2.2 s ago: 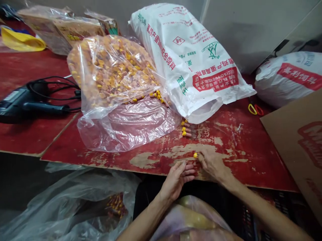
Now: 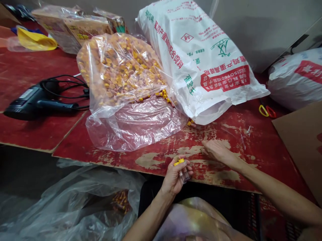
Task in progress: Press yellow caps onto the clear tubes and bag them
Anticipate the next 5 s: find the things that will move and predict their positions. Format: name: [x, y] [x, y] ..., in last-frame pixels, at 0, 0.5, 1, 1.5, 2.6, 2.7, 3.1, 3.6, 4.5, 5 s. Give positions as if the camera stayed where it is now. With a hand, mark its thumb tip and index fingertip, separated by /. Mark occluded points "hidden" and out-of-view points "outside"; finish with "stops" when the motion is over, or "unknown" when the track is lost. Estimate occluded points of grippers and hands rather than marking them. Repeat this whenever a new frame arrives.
bunch of yellow-capped tubes: [182, 169] [180, 165] [117, 192] hidden hidden hidden hidden hidden hidden hidden
bunch of yellow-capped tubes: hidden hidden [189, 128] [201, 155] [175, 171] [176, 170] [178, 169] [181, 163] [181, 170] [174, 175]
left hand: [188, 162]/[184, 157] [178, 159]/[179, 152] [122, 189]/[121, 181] unknown
right hand: [204, 148]/[206, 150] [190, 160]/[183, 156] [191, 132]/[193, 130] [203, 154]/[205, 157] [195, 126]/[196, 121] [197, 133]/[199, 132] [203, 150]/[207, 154] [185, 164]/[179, 160] [202, 146]/[208, 147] [192, 156]/[190, 155]

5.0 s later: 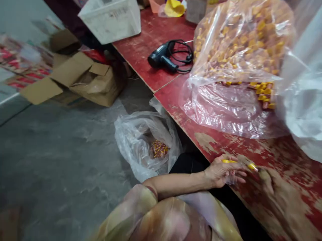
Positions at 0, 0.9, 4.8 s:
left hand: [243, 166]/[237, 160] [163, 138]/[160, 137] [218, 109]/[222, 108]
right hand: [258, 172]/[251, 168] [263, 168]/[257, 161] unknown

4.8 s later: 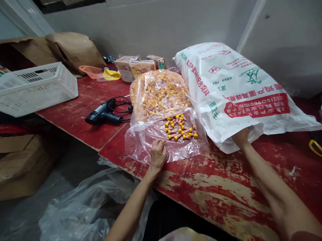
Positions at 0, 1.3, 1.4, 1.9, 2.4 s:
yellow-capped pink tube: hidden [200, 170] [206, 179] [205, 188] hidden
left hand: [164, 144]/[167, 141] [195, 172]/[190, 165] [203, 181]/[198, 174] [201, 189]/[203, 179] [201, 187]/[206, 182]

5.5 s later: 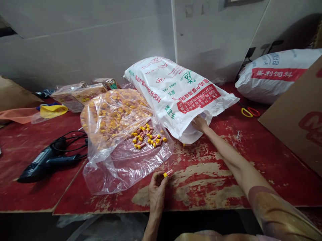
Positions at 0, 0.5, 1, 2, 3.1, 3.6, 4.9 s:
yellow-capped pink tube: [168, 173] [167, 174] [180, 176] [187, 167] [180, 154] stops
yellow-capped pink tube: hidden hidden hidden hidden [166, 168] [172, 188] [166, 161]
left hand: [168, 176]/[164, 173] [166, 177]/[162, 174] [178, 181]/[175, 176] [154, 156]/[158, 153] [176, 168]/[172, 164] [182, 185]/[181, 174] [153, 168]/[150, 167]
right hand: [192, 122]/[191, 118] [192, 134]/[190, 131] [188, 180]/[183, 176] [186, 167]/[192, 171] [193, 166]/[187, 161] [185, 181]/[184, 180] [189, 118]/[190, 116]

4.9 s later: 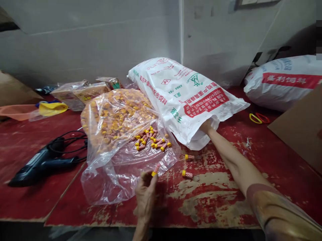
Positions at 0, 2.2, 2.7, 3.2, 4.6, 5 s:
yellow-capped pink tube: [155, 173] [192, 179] [197, 167] stops
yellow-capped pink tube: hidden hidden [139, 163] [163, 186] [192, 194] [189, 179]
left hand: [159, 177]/[156, 175] [140, 149]/[142, 145] [143, 162]/[140, 162] [164, 188]/[160, 183] [188, 196]/[194, 188] [163, 149]/[164, 148]
right hand: [195, 122]/[196, 119] [201, 180]/[196, 173] unknown

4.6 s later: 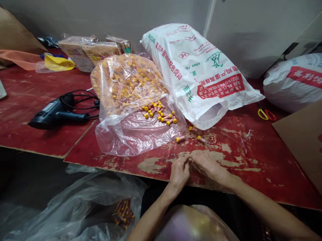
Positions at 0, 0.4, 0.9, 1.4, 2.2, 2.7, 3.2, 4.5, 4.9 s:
yellow-capped pink tube: [190, 159] [189, 150] [194, 137] stops
yellow-capped pink tube: hidden hidden [174, 137] [192, 153] [190, 148] [189, 145] stops
yellow-capped pink tube: hidden hidden hidden hidden hidden hidden [166, 139] hidden [187, 151]
left hand: [186, 161]/[193, 157] [169, 122]/[170, 121] [175, 137]/[172, 135] [190, 155]/[186, 151] [164, 132]/[166, 129] [165, 119]/[166, 121] [169, 141]/[164, 139] [182, 151]/[187, 148] [175, 118]/[174, 117]

